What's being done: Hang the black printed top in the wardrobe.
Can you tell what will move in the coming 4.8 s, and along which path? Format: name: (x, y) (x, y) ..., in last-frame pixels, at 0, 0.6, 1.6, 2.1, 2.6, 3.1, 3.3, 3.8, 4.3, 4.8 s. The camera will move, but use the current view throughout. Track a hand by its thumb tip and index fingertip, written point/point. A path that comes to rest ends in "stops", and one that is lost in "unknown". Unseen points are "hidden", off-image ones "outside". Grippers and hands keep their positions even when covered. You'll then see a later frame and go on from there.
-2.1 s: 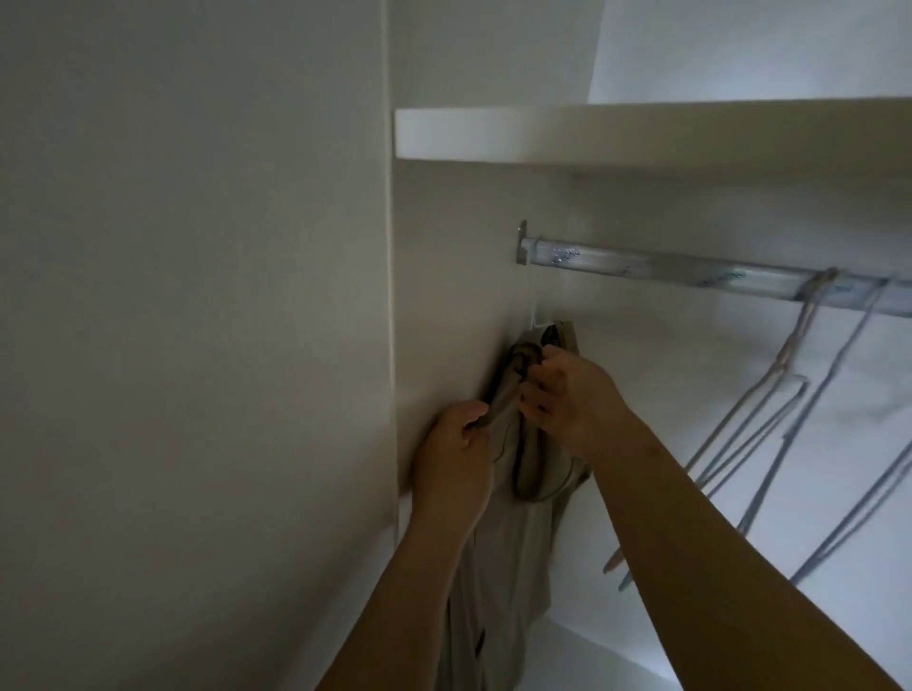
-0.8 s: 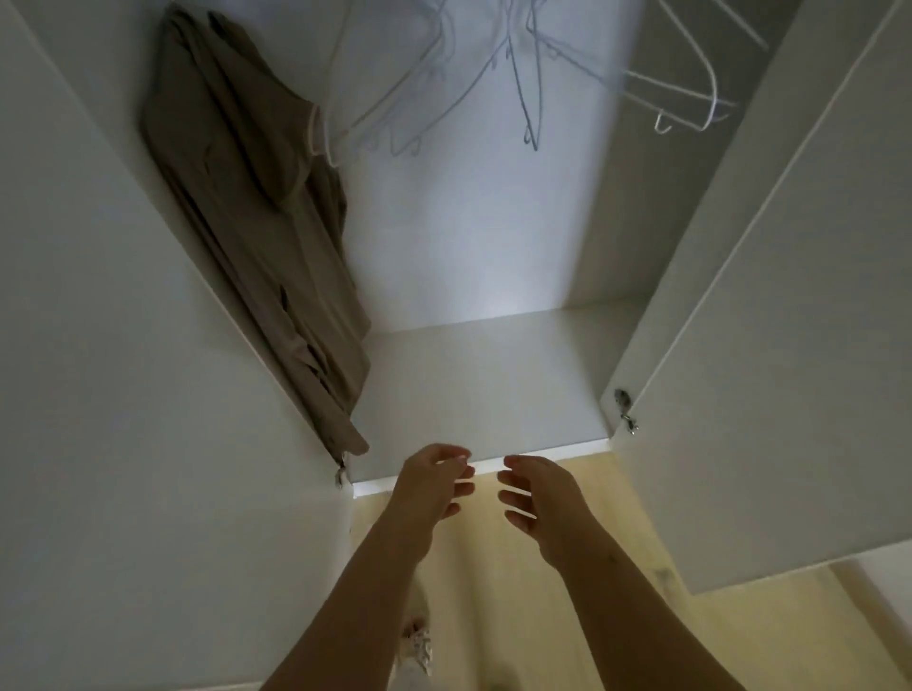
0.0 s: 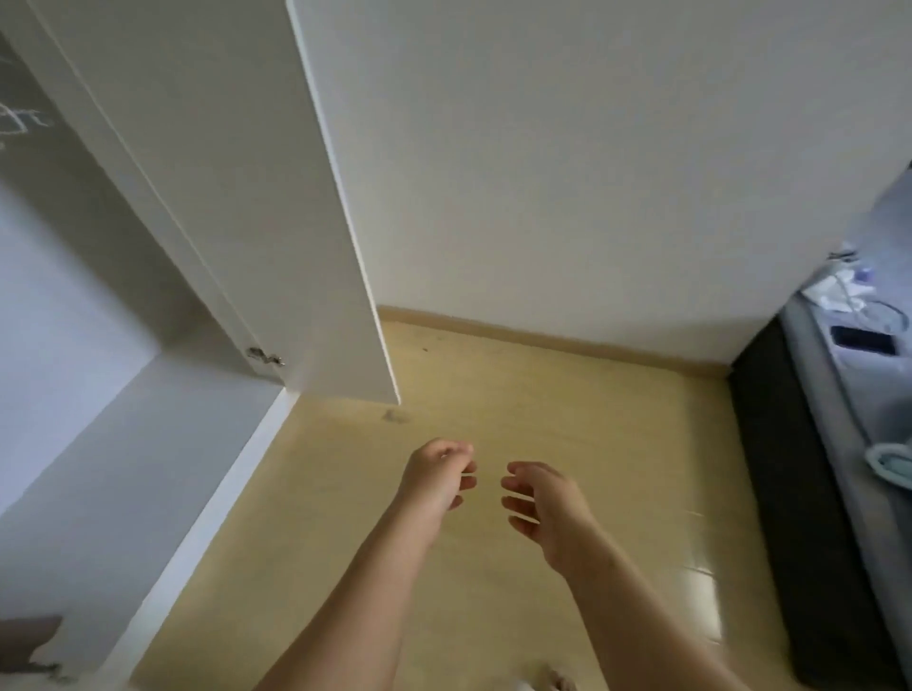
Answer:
left hand: (467, 444)/(475, 449) outside outside outside outside outside outside outside outside outside
right hand: (515, 479)/(502, 470) outside outside outside outside outside outside outside outside outside

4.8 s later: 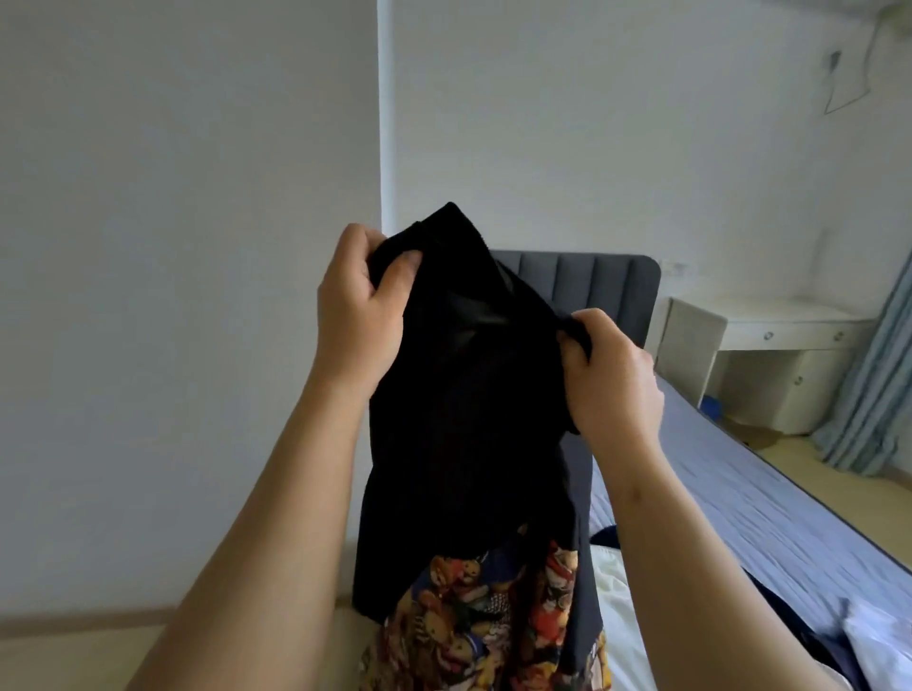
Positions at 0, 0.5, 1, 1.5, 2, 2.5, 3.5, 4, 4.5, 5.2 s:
black printed top: (477, 456) (343, 606) outside outside outside hidden hidden hidden hidden hidden
left hand: (411, 245)/(394, 261) (262, 477)/(250, 490) (168, 643)/(174, 649) outside unknown
right hand: (577, 326)/(563, 323) (382, 465)/(391, 492) (296, 603)/(305, 632) outside outside outside unknown

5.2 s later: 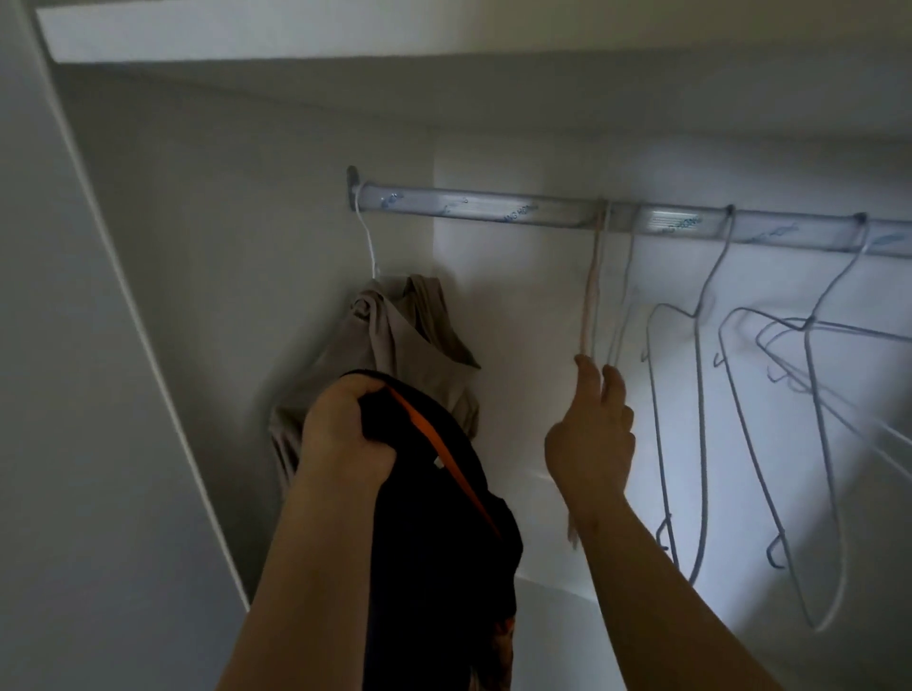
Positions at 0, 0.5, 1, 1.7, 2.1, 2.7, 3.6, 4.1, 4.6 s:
black printed top: (442, 556) (429, 591) (417, 624) outside outside outside outside outside outside
pink hanger: (587, 349) (553, 337) (544, 362) outside hidden hidden hidden hidden hidden
right hand: (569, 426)/(584, 352) (597, 395)/(599, 348) (572, 453)/(573, 459) outside unknown

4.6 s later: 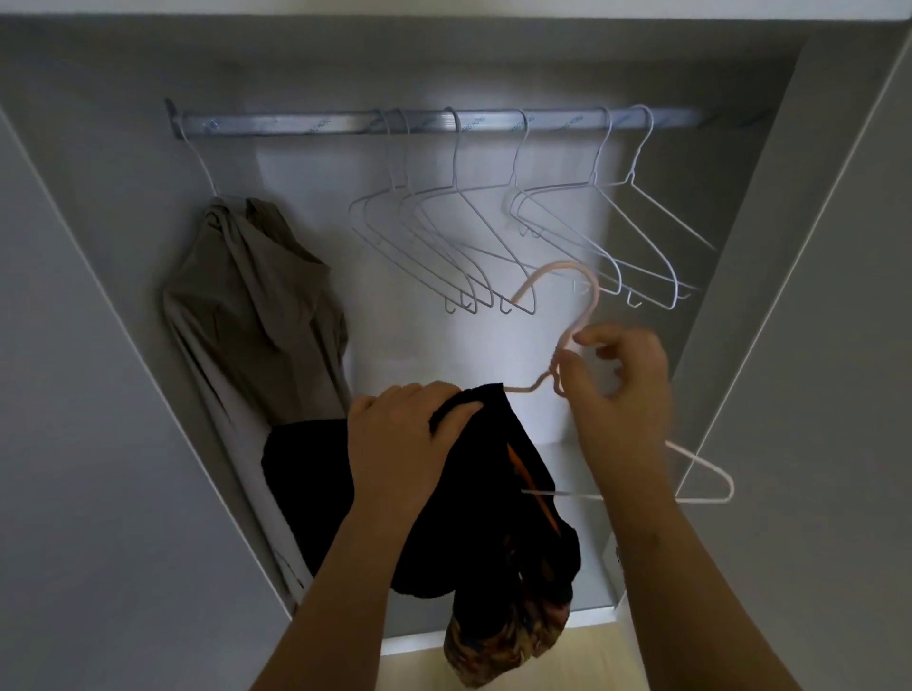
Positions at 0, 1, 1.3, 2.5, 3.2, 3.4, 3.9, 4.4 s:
black printed top: (463, 520) (393, 530) (372, 512) (355, 532) (372, 540) (400, 557) (432, 538) (446, 539)
pink hanger: (549, 420) (475, 365) (409, 352) (297, 370) (351, 368) (425, 390) (510, 363) (454, 348)
left hand: (474, 388)/(464, 399) (396, 342)/(390, 336) (328, 347)/(336, 343) (280, 368)/(291, 364) (345, 363)/(366, 362) (414, 385)/(425, 376) (340, 391)/(337, 395) (407, 339)/(401, 349)
right hand: (563, 347)/(570, 347) (476, 545)/(478, 539) (539, 473)/(545, 463) (575, 443)/(568, 403) (510, 405)/(540, 400) (480, 416)/(496, 414) (558, 395)/(582, 405) (590, 398)/(611, 374)

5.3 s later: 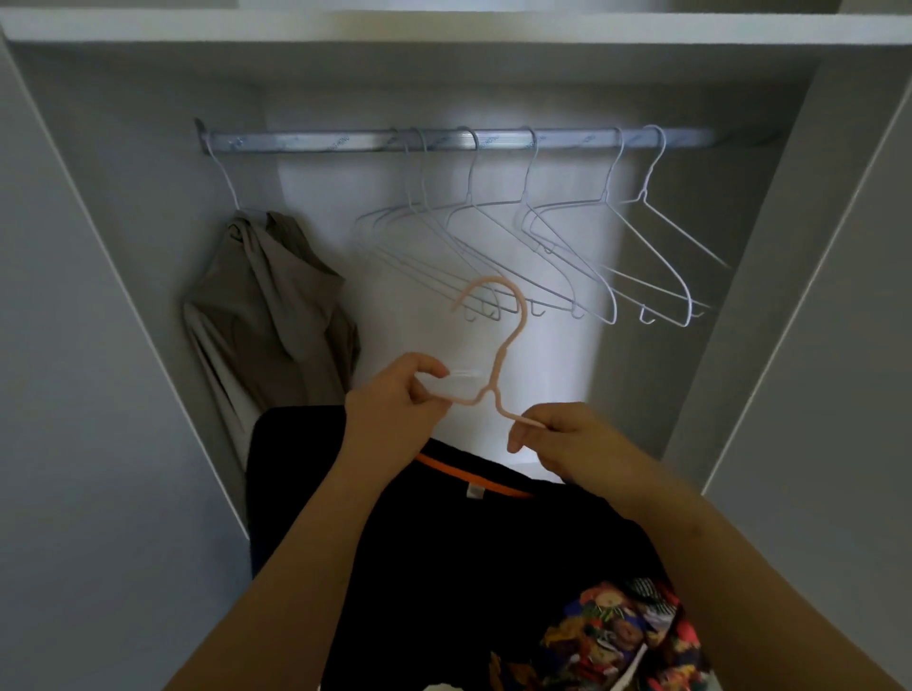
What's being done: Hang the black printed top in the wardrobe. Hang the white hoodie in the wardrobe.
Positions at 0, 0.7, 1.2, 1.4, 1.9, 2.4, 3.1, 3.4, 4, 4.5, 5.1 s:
black printed top: (463, 577) (439, 465) (341, 318) (317, 305) (291, 338) (307, 356) (332, 383) (332, 383) (332, 383) hidden hidden
pink hanger: (489, 406) (404, 339) (324, 187) (301, 166) (293, 203) (295, 213) (295, 213) hidden hidden hidden hidden
left hand: (445, 393)/(449, 377) (318, 341)/(326, 336) (252, 241)/(248, 237) (248, 243)/(242, 236) (224, 285)/(239, 273) (249, 290)/(257, 283) (447, 578)/(461, 573) outside outside unknown
right hand: (520, 425)/(508, 448) (404, 358)/(409, 363) (320, 193)/(320, 194) (294, 175)/(291, 173) (275, 219)/(267, 218) (313, 283)/(321, 269) (491, 555)/(488, 548) outside unknown

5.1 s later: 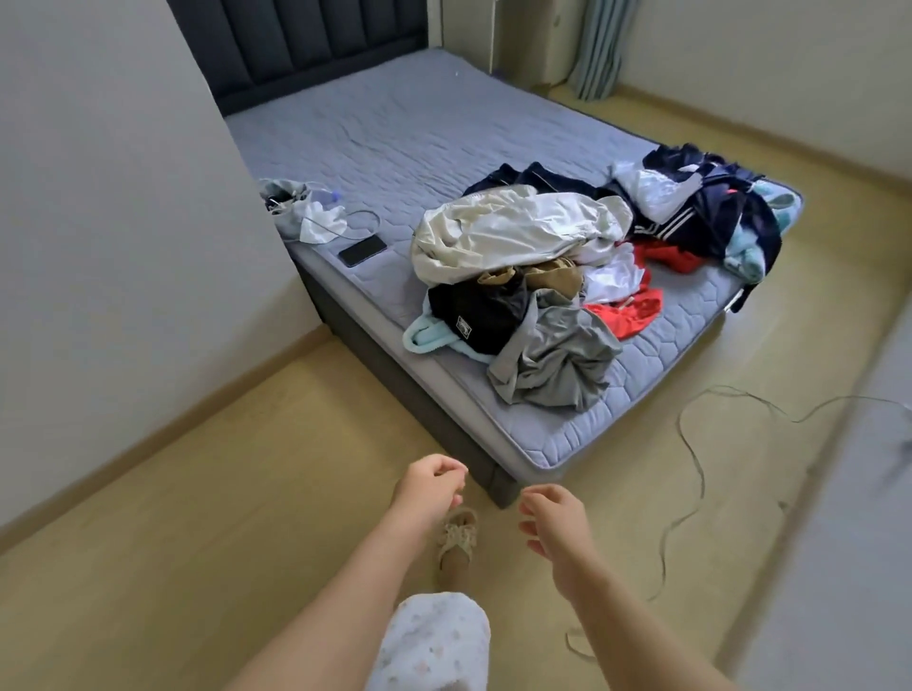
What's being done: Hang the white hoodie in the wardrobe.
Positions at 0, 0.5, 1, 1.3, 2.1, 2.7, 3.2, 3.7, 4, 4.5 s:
white hoodie: (513, 232) (513, 232) (513, 232) (513, 232) (524, 213) (510, 226) (509, 231) (512, 198) (530, 218) (577, 253)
left hand: (456, 469)/(467, 472) (491, 294)/(502, 295) (527, 252)/(535, 250) (504, 252)/(511, 251) (504, 228)/(512, 230) (493, 160)/(506, 141) (506, 152)/(492, 150) (510, 124)/(505, 105) (544, 128)/(551, 111) (595, 174)/(584, 175)
right hand: (525, 502)/(515, 496) (543, 311)/(537, 305) (591, 261)/(589, 255) (580, 253)/(575, 252) (559, 249)/(552, 248) (518, 177)/(511, 178) (551, 83)/(548, 80) (502, 183)/(501, 142) (589, 184)/(574, 177) (666, 187)/(663, 186)

